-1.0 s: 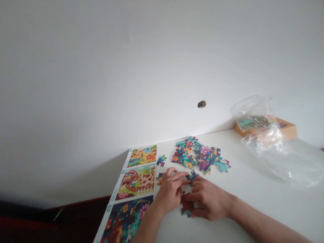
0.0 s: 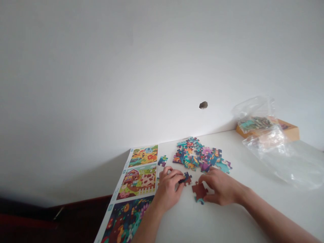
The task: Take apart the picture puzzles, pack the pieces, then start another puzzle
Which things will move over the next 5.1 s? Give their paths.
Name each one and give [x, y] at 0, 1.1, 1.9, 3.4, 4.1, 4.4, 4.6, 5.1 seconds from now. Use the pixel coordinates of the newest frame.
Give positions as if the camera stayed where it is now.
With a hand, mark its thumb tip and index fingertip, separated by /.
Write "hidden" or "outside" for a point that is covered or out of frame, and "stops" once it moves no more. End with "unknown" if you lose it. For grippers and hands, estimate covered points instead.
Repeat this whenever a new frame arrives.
mostly brown puzzle piece: [200, 192] [205, 158] stops
navy puzzle piece with brown corner and green specks: [186, 180] [181, 177] [183, 189] [189, 194] [187, 199] [187, 198] [184, 197] [180, 188]
blue, brown and orange puzzle piece: hidden hidden [190, 184] [188, 183] [188, 183] [189, 182] [191, 181] [196, 191]
left hand: [182, 183]/[186, 181] [178, 181]/[182, 167] [182, 189]/[190, 180] [182, 188]/[190, 180] [182, 186]/[188, 175] [184, 199]/[189, 173] [179, 197]/[189, 175] [173, 188]/[180, 182]
right hand: [206, 198]/[203, 191] [198, 181]/[192, 175] [196, 190]/[194, 183] [196, 201]/[192, 189] [194, 203]/[190, 194] [197, 188]/[194, 185] [198, 185]/[196, 184] [208, 193]/[198, 191]

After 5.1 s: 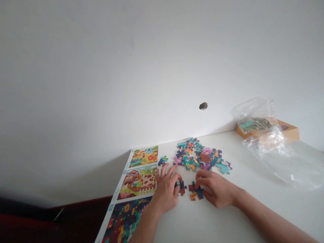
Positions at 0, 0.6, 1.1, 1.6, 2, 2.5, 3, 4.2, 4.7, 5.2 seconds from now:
navy puzzle piece with brown corner and green specks: [180, 188] [182, 190] [182, 191] [182, 193] [183, 192] [183, 193] [184, 189] [182, 182] [179, 182] [181, 195]
blue, brown and orange puzzle piece: [196, 191] [193, 190] [192, 205] [187, 209] [193, 210] [197, 208] [189, 208] [188, 202] [197, 191] [198, 179]
left hand: [174, 189]/[180, 183] [178, 189]/[183, 184] [180, 188]/[180, 184] [183, 189]/[180, 186] [182, 188]/[182, 185] [182, 189]/[184, 186] [180, 182]/[181, 182] [175, 183]/[182, 179] [169, 182]/[177, 179] [181, 190]/[181, 191]
right hand: [208, 193]/[198, 191] [204, 190]/[193, 188] [204, 205]/[188, 204] [197, 211]/[186, 207] [204, 211]/[192, 209] [211, 210]/[194, 208] [199, 210]/[189, 203] [198, 221]/[193, 205] [202, 199]/[195, 193] [185, 153]/[191, 154]

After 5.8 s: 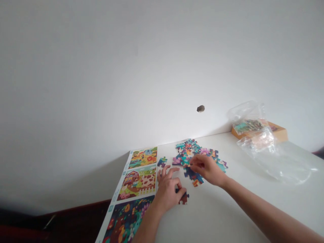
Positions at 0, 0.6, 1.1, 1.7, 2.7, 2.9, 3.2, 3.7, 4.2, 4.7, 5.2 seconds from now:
dark blue puzzle piece with teal marks: [190, 172] [196, 197] [196, 199] [196, 197] [195, 198] [194, 197] [196, 197] stops
left hand: [182, 189]/[180, 191] [180, 189]/[185, 188] [181, 189]/[185, 188] [181, 190]/[185, 189] [184, 191]/[185, 192] [185, 191]/[185, 192] [185, 192]/[185, 192] [184, 193]/[186, 193] [184, 193]/[186, 193] [186, 194]/[189, 195] [164, 171]/[168, 174]
right hand: [191, 166]/[191, 166] [196, 189]/[193, 187] [197, 212]/[194, 194] [202, 206]/[190, 195] [200, 206]/[191, 200] [199, 196]/[191, 192] [199, 202]/[191, 196] [198, 206]/[191, 199] [199, 206]/[191, 199] [199, 205]/[193, 205] [205, 170]/[205, 173]

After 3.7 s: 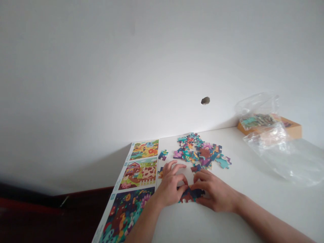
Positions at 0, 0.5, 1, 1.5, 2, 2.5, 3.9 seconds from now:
navy puzzle piece with brown corner and green specks: [185, 194] [185, 195] [185, 196] [184, 195] [184, 195] [185, 196] [185, 203]
dark blue puzzle piece with teal marks: [197, 194] [197, 194] [197, 194] [197, 194] [197, 194] [198, 195] [199, 202]
navy puzzle piece with orange patch: [160, 173] [160, 173] [160, 173] [165, 170] [172, 166] stops
left hand: [185, 187]/[186, 187] [185, 187]/[186, 188] [186, 188]/[190, 189] [165, 164]/[168, 168] [179, 175]/[185, 174] [188, 191]/[192, 193] [191, 195]/[193, 196]
right hand: [199, 202]/[191, 194] [200, 201]/[191, 194] [200, 201]/[194, 200] [207, 166]/[207, 169] [204, 178]/[196, 179] [203, 174]/[200, 172] [200, 176]/[200, 172]

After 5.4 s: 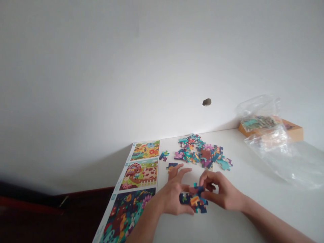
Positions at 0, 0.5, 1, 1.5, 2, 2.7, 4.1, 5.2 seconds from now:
navy puzzle piece with brown corner and green specks: [186, 200] [188, 195] stops
blue, brown and orange puzzle piece: [197, 196] [196, 214] [194, 214] [193, 214] [194, 215] [205, 213] [205, 209] [205, 210]
dark blue puzzle piece with teal marks: [200, 206] hidden hidden hidden [198, 193] [200, 191] stops
left hand: [193, 216]/[194, 198] [187, 185]/[193, 181] [186, 186]/[184, 186] [186, 186]/[184, 186] [188, 189]/[188, 186] [189, 189]/[187, 186] [191, 193]/[197, 194] [191, 198]/[196, 202]
right hand: [203, 194]/[203, 188] [201, 213]/[198, 209] [198, 217]/[194, 207] [202, 231]/[190, 208] [205, 229]/[193, 203] [216, 229]/[207, 203] [209, 218]/[202, 208] [209, 207]/[204, 203]

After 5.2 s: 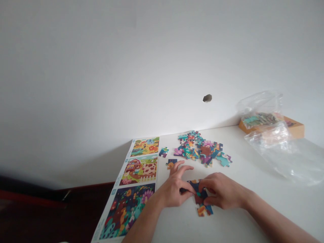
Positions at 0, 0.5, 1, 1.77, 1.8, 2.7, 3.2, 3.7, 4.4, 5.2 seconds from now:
mostly brown puzzle piece: [206, 151] [206, 151] [206, 151] [206, 151] [206, 151] [206, 151] [206, 152] [206, 153] [202, 153] [182, 157]
blue, brown and orange puzzle piece: [204, 205] [204, 205] [204, 206] [204, 206] [204, 206] [204, 206] [208, 211] [207, 205] [208, 209] [208, 209]
left hand: [190, 193]/[195, 197] [191, 196]/[197, 200] [191, 197]/[197, 199] [190, 197]/[196, 200] [190, 197]/[196, 200] [185, 186]/[190, 185] [191, 200]/[199, 187] [190, 194]/[197, 183] [172, 166]/[177, 162] [183, 172]/[184, 163]
right hand: [207, 203]/[202, 199] [206, 203]/[201, 200] [206, 202]/[202, 192] [205, 199]/[201, 199] [205, 199]/[201, 200] [208, 201]/[204, 200] [208, 157]/[207, 148] [208, 158]/[207, 152] [204, 160]/[202, 150] [204, 159]/[202, 155]

